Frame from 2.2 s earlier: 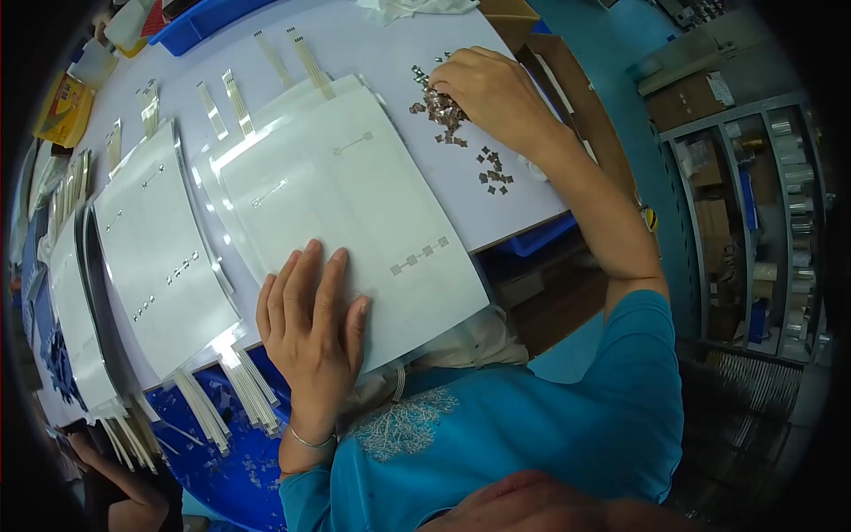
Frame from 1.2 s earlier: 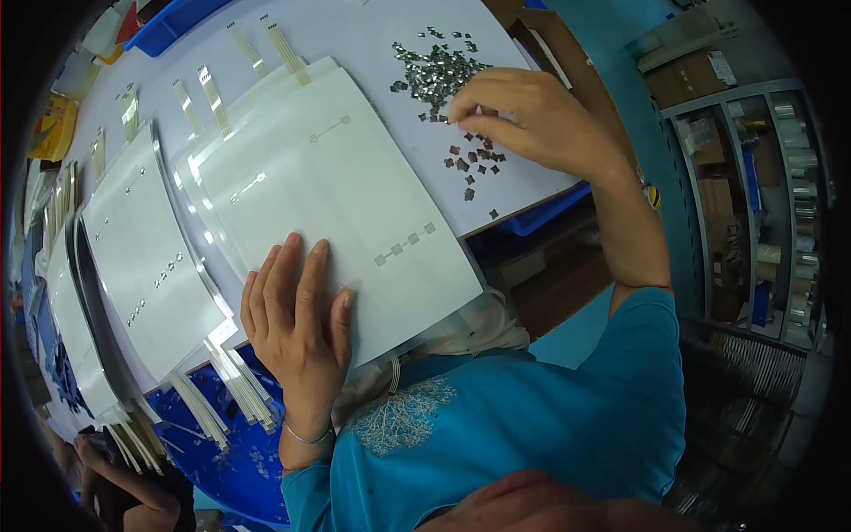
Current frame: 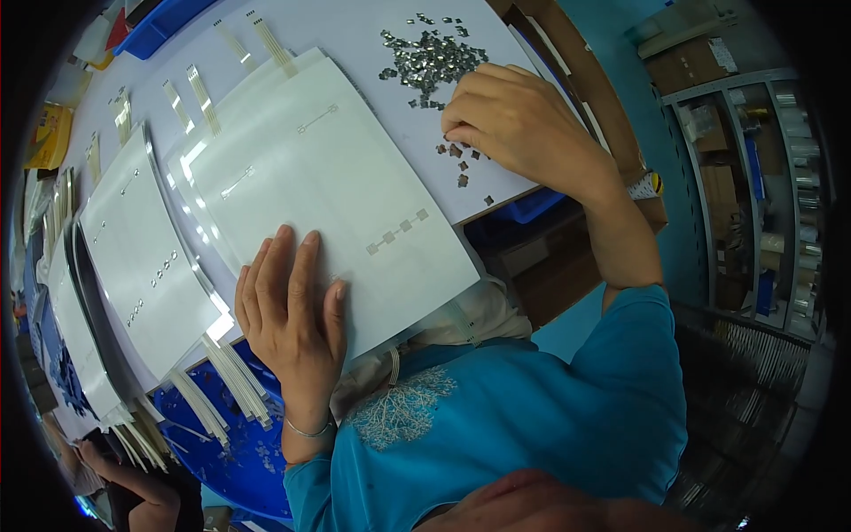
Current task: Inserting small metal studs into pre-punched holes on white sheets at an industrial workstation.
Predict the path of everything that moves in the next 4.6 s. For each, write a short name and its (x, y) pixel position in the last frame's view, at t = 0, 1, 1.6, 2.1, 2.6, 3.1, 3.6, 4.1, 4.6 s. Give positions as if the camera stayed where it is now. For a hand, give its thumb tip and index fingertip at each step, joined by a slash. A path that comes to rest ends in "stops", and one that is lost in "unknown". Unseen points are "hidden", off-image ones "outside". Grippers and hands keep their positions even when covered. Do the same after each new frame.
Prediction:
small metal stud: (488, 199) (488, 199) (480, 191) (311, 263) (301, 264) stops
right hand: (452, 134)/(458, 127) (507, 204)/(502, 183) (496, 213)/(484, 186) (360, 263)/(324, 248) (364, 259)/(316, 247) (354, 262)/(314, 251) (374, 261)/(323, 254) (507, 170)/(504, 148) (500, 176)/(494, 152)

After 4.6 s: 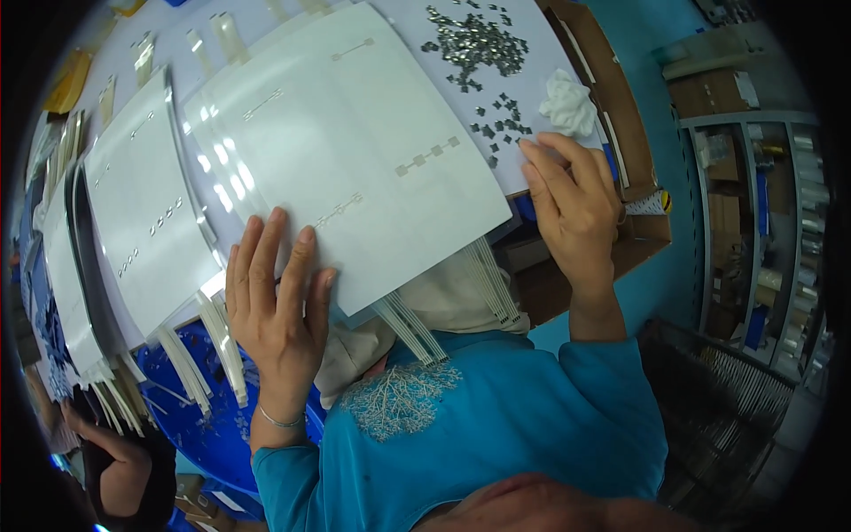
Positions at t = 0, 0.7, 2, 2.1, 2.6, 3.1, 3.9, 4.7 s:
small metal stud: (520, 142) (325, 222) stops
small metal stud: (492, 161) (492, 161) (492, 161) (493, 162) (525, 160) (455, 168) (334, 215) (334, 215)
left hand: (323, 267)/(309, 227) (341, 269)/(293, 214) (328, 263)/(316, 219) (327, 264)/(314, 220) (329, 264)/(316, 219) (338, 261)/(327, 213) (346, 259)/(319, 202) (357, 257)/(330, 203)
right hand: (527, 165)/(526, 140) (392, 217)/(347, 209) (515, 182)/(509, 158) (509, 184)/(502, 159) (535, 182)/(530, 160) (485, 186)/(472, 156) (440, 194)/(419, 163) (529, 178)/(526, 156)

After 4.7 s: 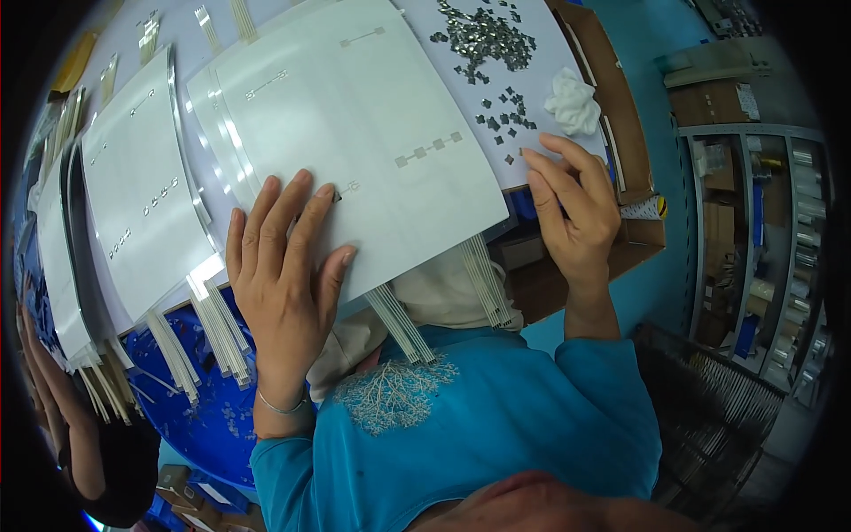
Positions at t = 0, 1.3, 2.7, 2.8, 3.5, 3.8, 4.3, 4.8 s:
small metal stud: (521, 152) (363, 186) (350, 193) (350, 193) hidden hidden hidden hidden
small metal stud: (509, 158) (496, 165) (399, 173) (399, 171) (399, 167) (401, 167) (402, 167) hidden
small metal stud: hidden hidden hidden hidden (496, 140) (498, 142) (424, 158) (421, 160)
left hand: (351, 246)/(326, 189) (366, 243)/(351, 181) (357, 245)/(326, 171) (357, 244)/(325, 170) (410, 232)/(390, 162) (402, 230)/(395, 162) (415, 228)/(386, 156) (416, 228)/(399, 146)
right hand: (528, 173)/(526, 150) (502, 176)/(494, 158) (428, 214)/(407, 178) (426, 218)/(408, 184) (507, 162)/(506, 137) (505, 162)/(500, 140) (447, 178)/(436, 150) (503, 168)/(496, 146)

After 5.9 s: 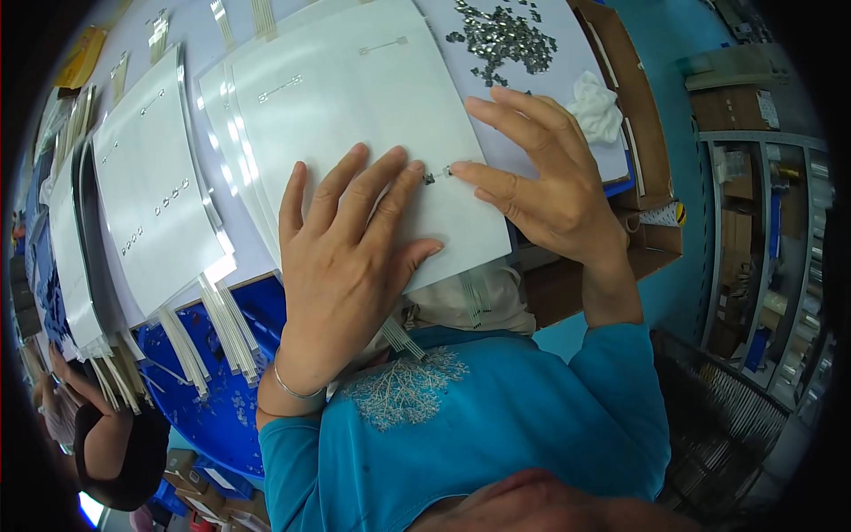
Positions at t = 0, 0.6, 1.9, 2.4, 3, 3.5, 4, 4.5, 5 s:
white circuit sheet: (367, 146) (367, 146) (367, 146) (367, 146) (367, 146) (371, 159) (387, 220) (391, 222) (396, 225)
small metal stud: (414, 182) (414, 182) (414, 182) (414, 182) (414, 182) (412, 189) (441, 273) (443, 276) (449, 279)
small metal stud: (428, 178) (428, 178) (428, 178) (428, 178) (428, 178) (427, 179) (460, 265) (461, 268) (467, 270)
small metal stud: (449, 170) (451, 171) (451, 171) (451, 171) (451, 171) (452, 171) (480, 258) stops
small metal stud: hidden hidden (470, 163) (468, 163) (473, 164) (477, 166) (498, 250) stops
small metal stud: hidden hidden hidden hidden hidden (534, 123) (521, 164) (524, 168) (550, 159)
right hand: (482, 192)/(460, 166) (540, 171)/(538, 148) (490, 185)/(482, 160) (490, 185)/(484, 156) (582, 154)/(589, 136) (539, 135)/(544, 120) (529, 162)/(527, 152) (530, 188)/(528, 167) (553, 173)/(552, 156)

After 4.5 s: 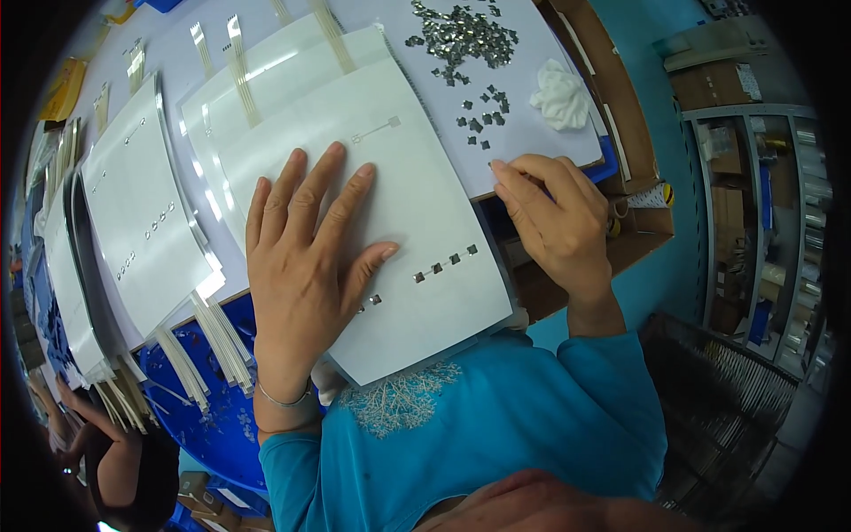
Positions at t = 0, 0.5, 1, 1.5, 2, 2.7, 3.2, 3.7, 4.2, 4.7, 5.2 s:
small metal stud: (491, 164) (516, 152) (486, 134) (355, 147) (357, 146) (357, 146) (357, 146) (357, 146) (357, 146) (362, 146) (368, 140)
small metal stud: (484, 145) (484, 145) (484, 145) (484, 145) (484, 145) (483, 144) (399, 124) stops
right hand: (502, 183)/(497, 162) (524, 166)/(521, 148) (501, 159)/(493, 133) (392, 176)/(375, 145) (513, 159)/(503, 134) (496, 164)/(486, 137) (415, 157)/(400, 124) (406, 153)/(382, 124) (445, 137)/(409, 111) (408, 173)/(373, 146) (396, 179)/(375, 135)

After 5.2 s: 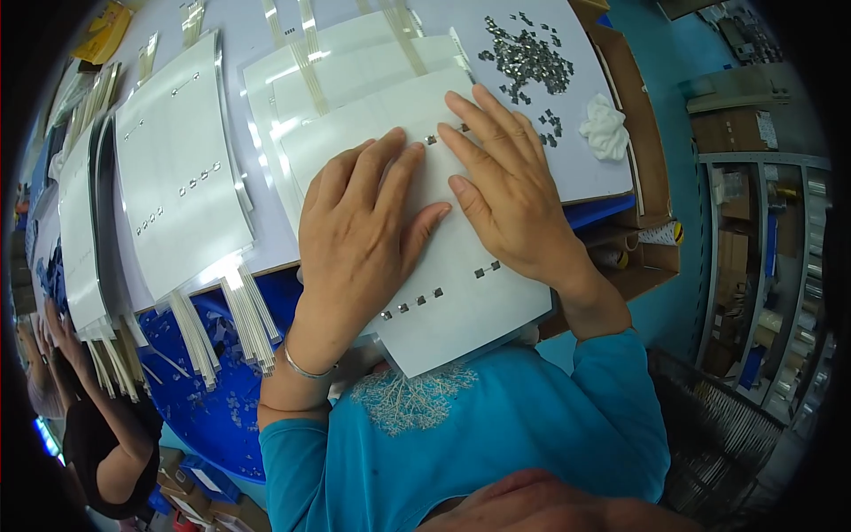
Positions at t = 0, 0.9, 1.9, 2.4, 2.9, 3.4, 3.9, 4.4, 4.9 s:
small metal stud: (464, 128) (461, 129) hidden hidden hidden hidden hidden hidden (445, 127)
left hand: (435, 204)/(419, 142) (436, 207)/(418, 139) (370, 169)/(375, 122) (378, 160)/(382, 119) (389, 167)/(400, 119) (433, 177)/(438, 123) (402, 157)/(412, 110) (405, 157)/(416, 107) (368, 227)/(355, 173)
right hand: (453, 178)/(440, 134) (479, 154)/(473, 124) (428, 144)/(433, 148) (427, 135)/(429, 138) (466, 178)/(468, 172) (477, 190)/(484, 175) (458, 180)/(462, 186) (463, 185)/(468, 180) (564, 179)/(575, 158)

